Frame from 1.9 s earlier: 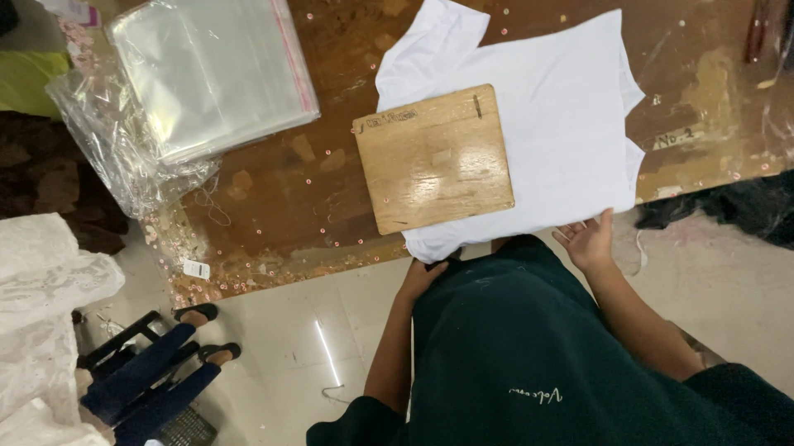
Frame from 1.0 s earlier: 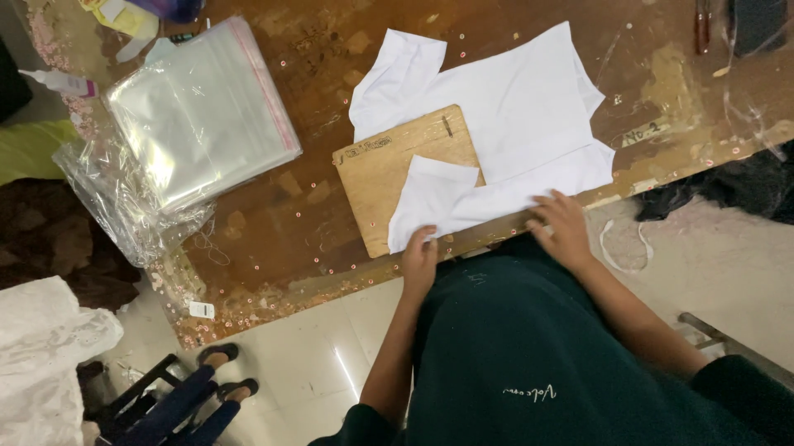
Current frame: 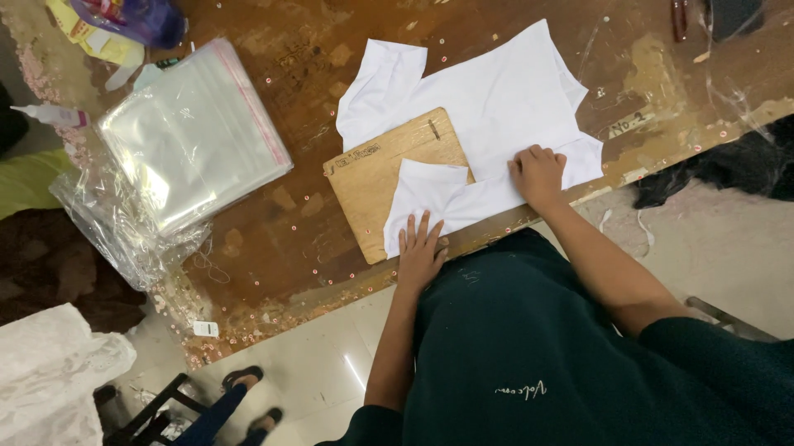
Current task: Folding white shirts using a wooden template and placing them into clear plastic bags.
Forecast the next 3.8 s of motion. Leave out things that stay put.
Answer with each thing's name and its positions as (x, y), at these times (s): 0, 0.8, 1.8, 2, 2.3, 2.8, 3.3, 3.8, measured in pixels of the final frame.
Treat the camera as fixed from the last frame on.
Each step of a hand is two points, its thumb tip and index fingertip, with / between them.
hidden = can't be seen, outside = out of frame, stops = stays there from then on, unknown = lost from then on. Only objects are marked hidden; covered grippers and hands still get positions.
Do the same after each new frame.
white shirt: (478, 139) (478, 136) (475, 131) (470, 130) (474, 133) (475, 162) (476, 167) (481, 160)
left hand: (446, 251)/(443, 221) (447, 248)/(444, 220) (360, 96)/(340, 85) (367, 79)/(338, 74) (365, 102)/(358, 99) (403, 195)/(406, 187) (426, 193)/(417, 174) (441, 192)/(430, 170)
right hand: (512, 165)/(519, 165) (521, 190)/(517, 182) (510, 50)/(509, 36) (496, 41)/(493, 22) (506, 56)/(508, 50) (534, 115)/(532, 99) (502, 133)/(507, 102) (527, 103)/(549, 69)

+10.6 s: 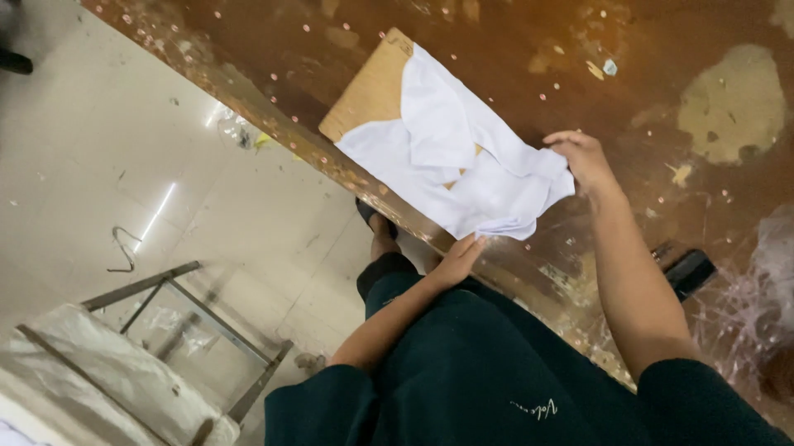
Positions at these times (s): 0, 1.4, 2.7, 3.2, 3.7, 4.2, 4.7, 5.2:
white shirt: (453, 161) (416, 58) (443, 122) (446, 109) (453, 128) (447, 103) (447, 103) (440, 126)
wooden folding board: (397, 118) (418, 97) (442, 148) (444, 157) (464, 253) (545, 239) stops
left hand: (486, 236)/(487, 232) (330, 116)/(322, 113) (393, 159)/(383, 151) (395, 100)/(397, 76) (453, 102)/(461, 80) (515, 172)/(524, 169) (571, 125)/(580, 115) (391, 149)/(366, 135)
right hand: (552, 148)/(548, 139) (476, 61)/(484, 41) (500, 149)/(510, 147) (453, 211)/(449, 212) (474, 302)/(468, 302) (522, 288)/(525, 296) (551, 233)/(573, 229) (501, 125)/(518, 117)

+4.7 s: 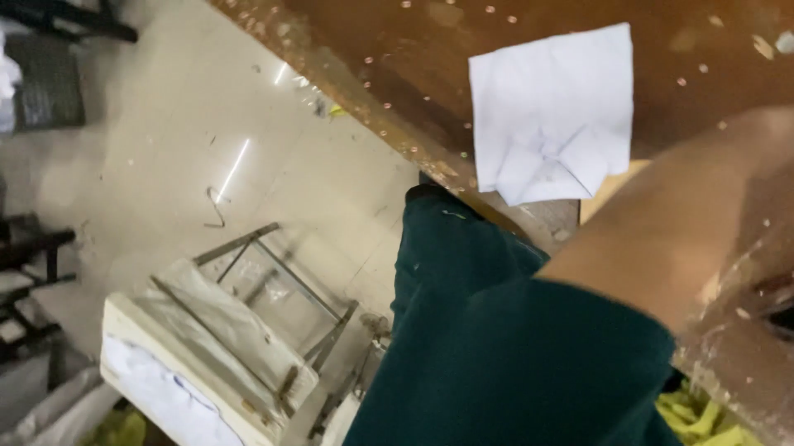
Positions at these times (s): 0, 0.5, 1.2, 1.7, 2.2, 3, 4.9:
white shirt: (552, 114) (538, 135) (509, 103) (517, 125) (523, 122) (596, 204) (602, 194)
clear plastic bag: hidden hidden hidden outside outside (570, 61) (557, 73)
left hand: (707, 145)/(722, 133) (484, 160)/(457, 142) (474, 118)/(486, 78) outside outside (504, 166)/(501, 157) (549, 181)/(568, 176)
right hand: (654, 253)/(683, 252) (610, 135)/(632, 126) (512, 102)/(527, 112) (522, 112)/(533, 138) (527, 107)/(536, 133) (609, 197)/(609, 212) (575, 216)/(583, 216)

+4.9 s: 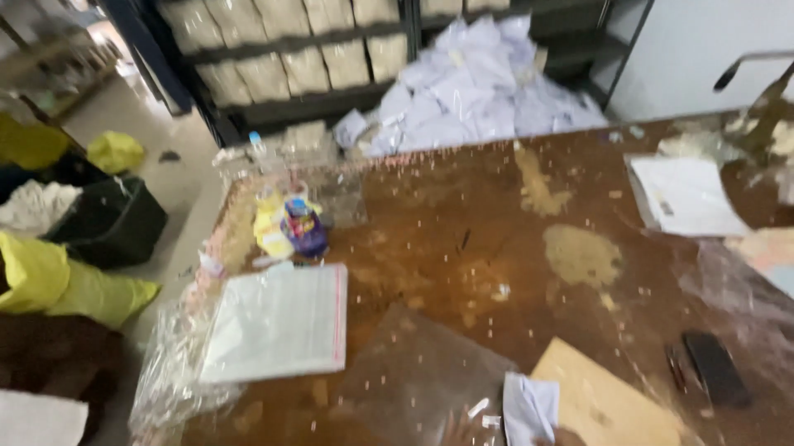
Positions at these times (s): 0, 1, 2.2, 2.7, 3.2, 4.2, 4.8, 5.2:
white shirt: (531, 409) (515, 423) (474, 379) (477, 378) (456, 357) (476, 338) (467, 342) (467, 342)
clear plastic bag: (422, 378) (439, 371) (468, 365) (474, 365) (465, 364) (478, 340) (470, 347) (470, 355)
left hand: (487, 437)/(491, 423) (484, 413)/(499, 400) (499, 430)/(493, 405) (497, 445)/(486, 410) outside/(507, 439) (511, 371)/(502, 350) (446, 424)/(417, 393) (445, 434)/(443, 433)
right hand: (536, 442)/(542, 436) (516, 443)/(520, 433) (495, 391)/(499, 370) outside/(477, 426) (463, 422)/(455, 394) (487, 403)/(459, 415) (510, 418)/(514, 398) outside/(489, 436)

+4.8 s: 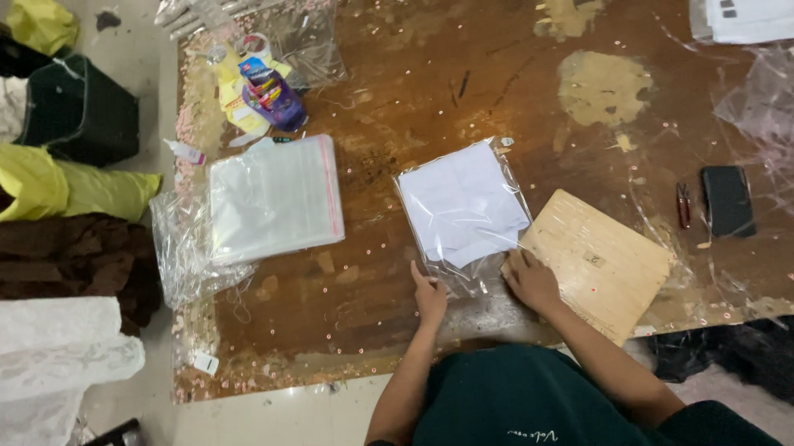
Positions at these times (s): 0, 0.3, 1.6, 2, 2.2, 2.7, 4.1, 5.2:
white shirt: (463, 204) (463, 204) (463, 204) (463, 204) (463, 204) (464, 232) (508, 206) (548, 183)
clear plastic bag: (464, 216) (465, 222) (463, 222) (465, 223) (466, 221) (463, 233) (498, 214) (538, 188)
black smartphone: (728, 201) (728, 201) (728, 201) (728, 201) (728, 201) (728, 201) (734, 167) (729, 175)
left hand: (443, 286)/(413, 262) (444, 292)/(442, 291) (420, 290)/(428, 294) (423, 301)/(431, 283) (434, 305)/(434, 300) (427, 291)/(422, 291) (523, 274)/(524, 254) (617, 248)/(619, 250)
right hand: (506, 276)/(510, 257) (484, 300)/(485, 291) (773, 284)/(765, 290) (568, 273)/(569, 261) (538, 279)/(531, 275) (536, 270)/(539, 266) (705, 187)/(737, 170) (549, 268)/(541, 250)

